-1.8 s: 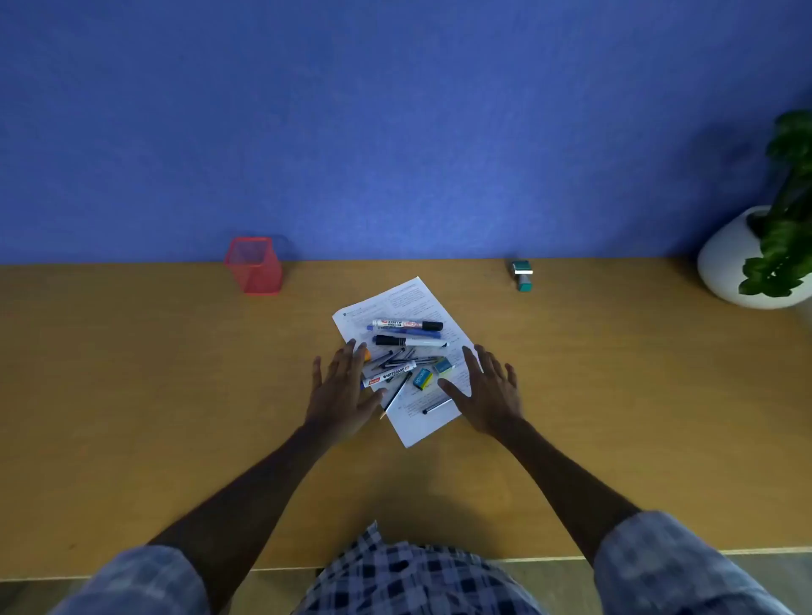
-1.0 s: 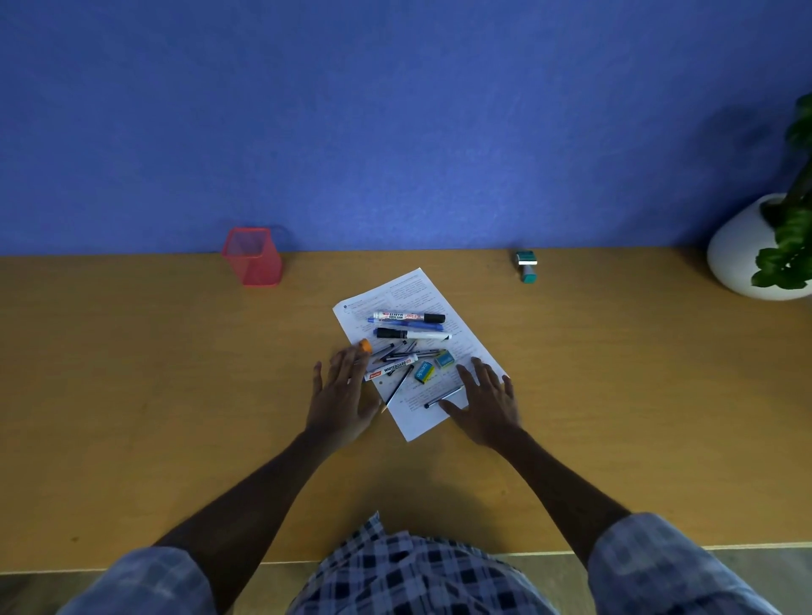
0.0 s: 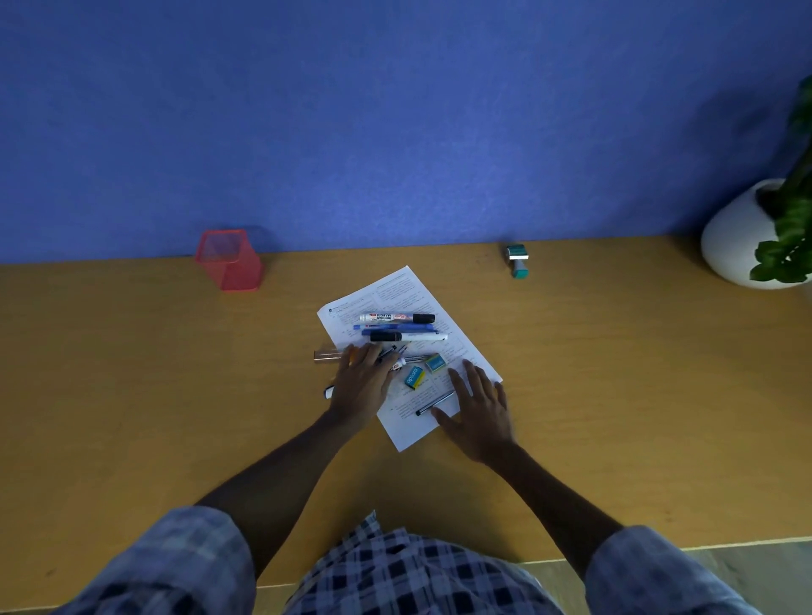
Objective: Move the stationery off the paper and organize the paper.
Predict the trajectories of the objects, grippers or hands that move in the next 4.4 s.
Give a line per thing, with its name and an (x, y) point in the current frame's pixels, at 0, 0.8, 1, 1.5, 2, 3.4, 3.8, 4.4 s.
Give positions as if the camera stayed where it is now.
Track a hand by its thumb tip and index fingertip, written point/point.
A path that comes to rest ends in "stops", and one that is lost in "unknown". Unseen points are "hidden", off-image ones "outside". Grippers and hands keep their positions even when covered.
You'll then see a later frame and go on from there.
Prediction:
white marker with blue band: (363, 377) (288, 383) (271, 390) (267, 396) (267, 396) (267, 396) (267, 396) (229, 419)
clear case with orange cap: (336, 355) (271, 371) (254, 377) (252, 377) (252, 377) (252, 377) (252, 377) (236, 380)
black striped pen: (406, 359) (372, 349) (372, 349) (372, 349) (372, 347) hidden hidden hidden
bunch of dark striped pencils: (383, 355) (322, 362) (310, 365) (304, 367) (304, 367) (300, 368) (287, 374) (264, 384)
left hand: (389, 377)/(392, 358) (313, 377)/(316, 363) (297, 384)/(299, 371) (362, 378)/(347, 347) (376, 361)/(380, 347) (353, 369)/(355, 341) unknown

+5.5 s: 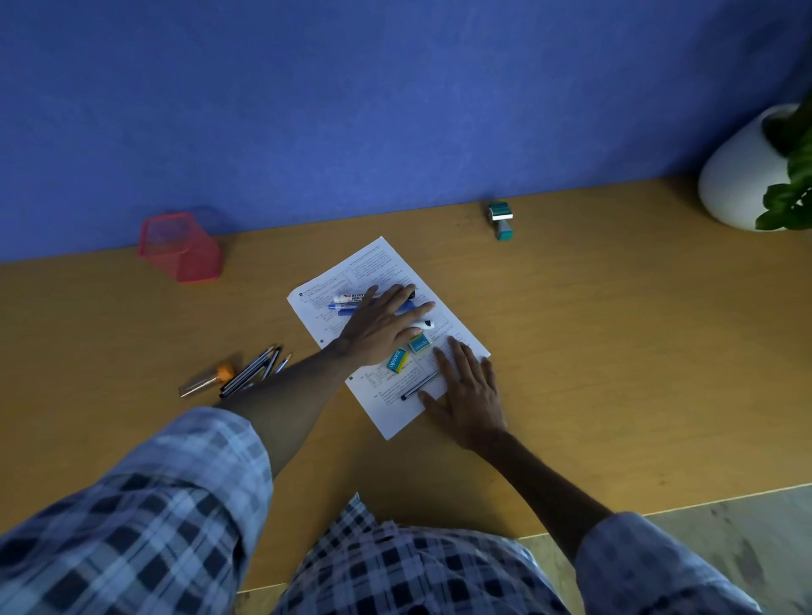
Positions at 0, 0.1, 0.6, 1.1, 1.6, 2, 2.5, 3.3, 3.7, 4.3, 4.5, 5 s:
black-capped marker with colorful label: (372, 298) (373, 297) (357, 301) (307, 302) (258, 325) (236, 342) (242, 357) (242, 357) (242, 357) (242, 357) (243, 353) (231, 358)
white marker with black cap: (400, 328) (400, 328) (375, 311) (322, 315) (279, 338) (260, 350) (262, 358) (262, 358) (262, 358) (262, 358) (260, 352) (249, 354)
pair of blue pens: (370, 308) (371, 308) (347, 315) (309, 328) (271, 341) (252, 355) (250, 371) (250, 371) (250, 371) (250, 371) (251, 363) (239, 363)
bunch of dark striped pencils: (251, 372) (251, 372) (251, 372) (251, 372) (251, 372) (251, 372) (251, 372) (251, 372) (251, 372) (251, 372) (251, 372) (208, 395)
left hand: (416, 329)/(428, 300) (417, 325)/(427, 302) (396, 310)/(396, 296) (344, 311)/(337, 301) (293, 320)/(283, 316) (270, 333)/(256, 325) (341, 343)/(317, 321) (432, 374)/(436, 341) (393, 357)/(389, 326) (308, 363)/(301, 335) (288, 368)/(281, 338) (277, 368)/(273, 342)

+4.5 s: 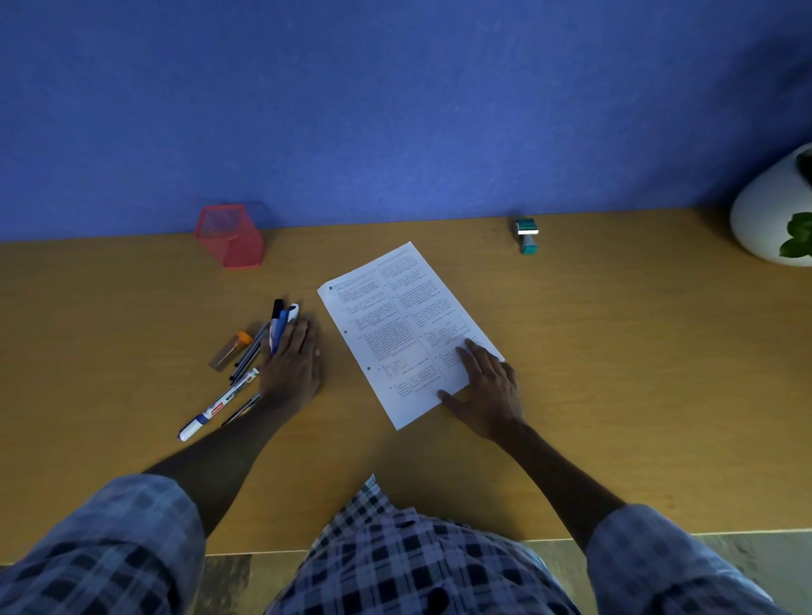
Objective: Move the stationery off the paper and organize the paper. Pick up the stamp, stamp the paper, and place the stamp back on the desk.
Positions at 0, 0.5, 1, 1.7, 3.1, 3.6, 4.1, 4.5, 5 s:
white marker with black cap: (288, 334) (278, 334) (275, 335) (274, 344) stops
pair of blue pens: (279, 342) (268, 341) (266, 343) (263, 352) stops
left hand: (312, 353)/(308, 324) (301, 351)/(300, 328) (308, 349)/(301, 322) (372, 359)/(359, 326) (358, 355)/(349, 321) (359, 355)/(350, 321) (361, 353)/(348, 320) (363, 343)/(350, 312) (363, 344)/(350, 313)
right hand: (437, 391)/(459, 350) (437, 390)/(460, 348) (438, 392)/(460, 349) (459, 368)/(464, 341) (457, 378)/(466, 342) (457, 378)/(471, 339) (465, 351)/(479, 322) (479, 318)/(485, 301) (513, 270)/(531, 260)

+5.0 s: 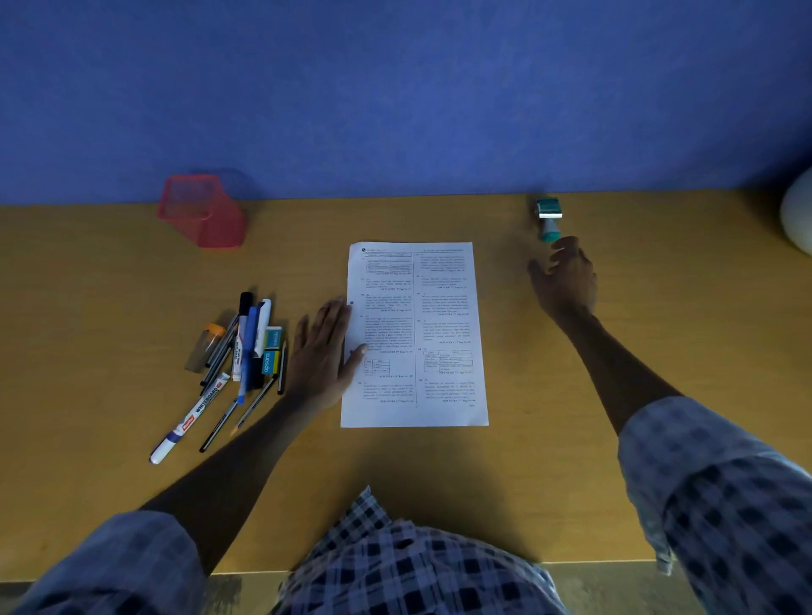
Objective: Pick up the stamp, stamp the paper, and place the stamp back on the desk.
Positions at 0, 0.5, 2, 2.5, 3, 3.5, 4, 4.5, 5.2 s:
teal rubber stamp: (549, 219) (549, 217) (578, 252) (612, 287) (590, 307) (524, 368) (480, 408) (466, 413) (461, 415)
right hand: (532, 263)/(554, 251) (542, 238)/(559, 228) (589, 253)/(576, 256) (582, 284)/(581, 277) (585, 300)/(569, 292) (541, 354)/(529, 361) (477, 402)/(481, 404) (462, 406)/(467, 408) (462, 412)/(466, 419)

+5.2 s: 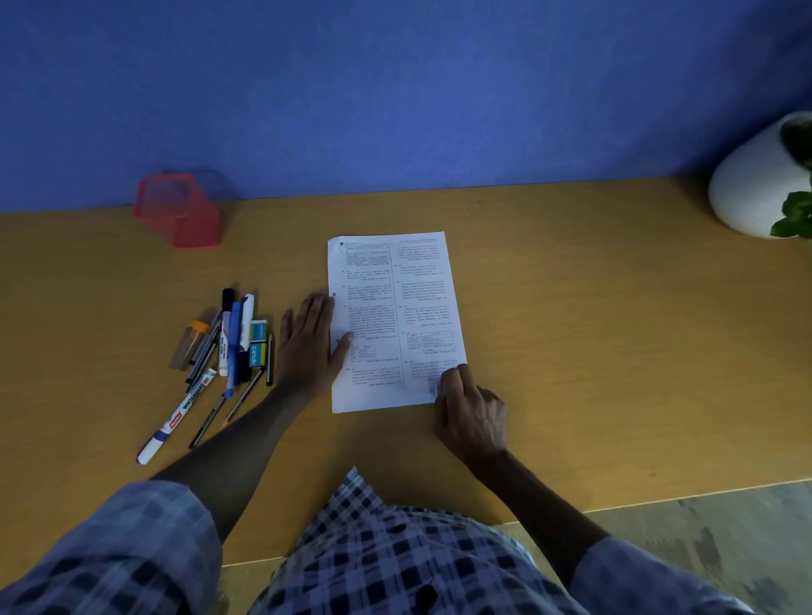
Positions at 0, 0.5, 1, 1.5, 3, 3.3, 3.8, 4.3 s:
teal rubber stamp: (447, 387) (446, 389) (467, 380) (517, 344) (517, 239) (516, 229) (511, 214) (507, 203)
right hand: (447, 385)/(451, 392) (447, 390)/(451, 393) (456, 369)/(463, 375) (535, 343)/(523, 339) (518, 245)/(520, 234) (516, 240)/(518, 226) (511, 229)/(511, 225) (510, 222)/(508, 216)

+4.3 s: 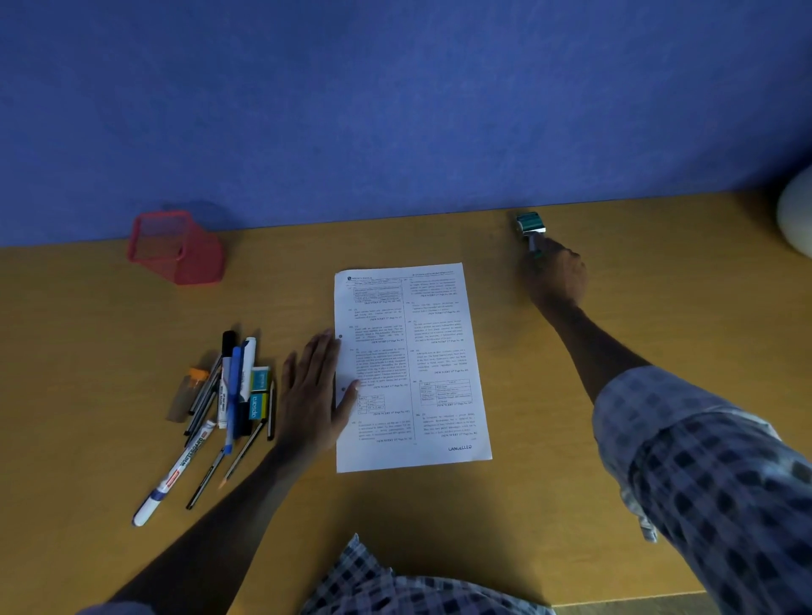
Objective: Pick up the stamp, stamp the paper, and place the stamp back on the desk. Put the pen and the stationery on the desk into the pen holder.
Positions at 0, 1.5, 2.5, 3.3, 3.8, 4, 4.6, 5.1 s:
black-capped marker with colorful label: (226, 379) (226, 379) (226, 379) (226, 370) (230, 371) (228, 372) (201, 349) (118, 258)
white marker with black cap: (246, 385) (246, 385) (246, 385) (247, 383) (254, 372) (256, 373) (246, 345) (198, 263)
left hand: (355, 380)/(333, 338) (357, 390)/(331, 347) (210, 416)/(211, 407) (220, 362)/(218, 372) (236, 347)/(219, 364) (237, 348)/(220, 370) (206, 339)/(195, 344) (114, 258)/(112, 255)
right hand: (536, 254)/(534, 245) (478, 372)/(494, 344) (286, 388)/(287, 371) (234, 353)/(251, 365) (242, 347)/(264, 360) (243, 351)/(266, 355) (225, 338)/(244, 346) (207, 266)/(199, 267)

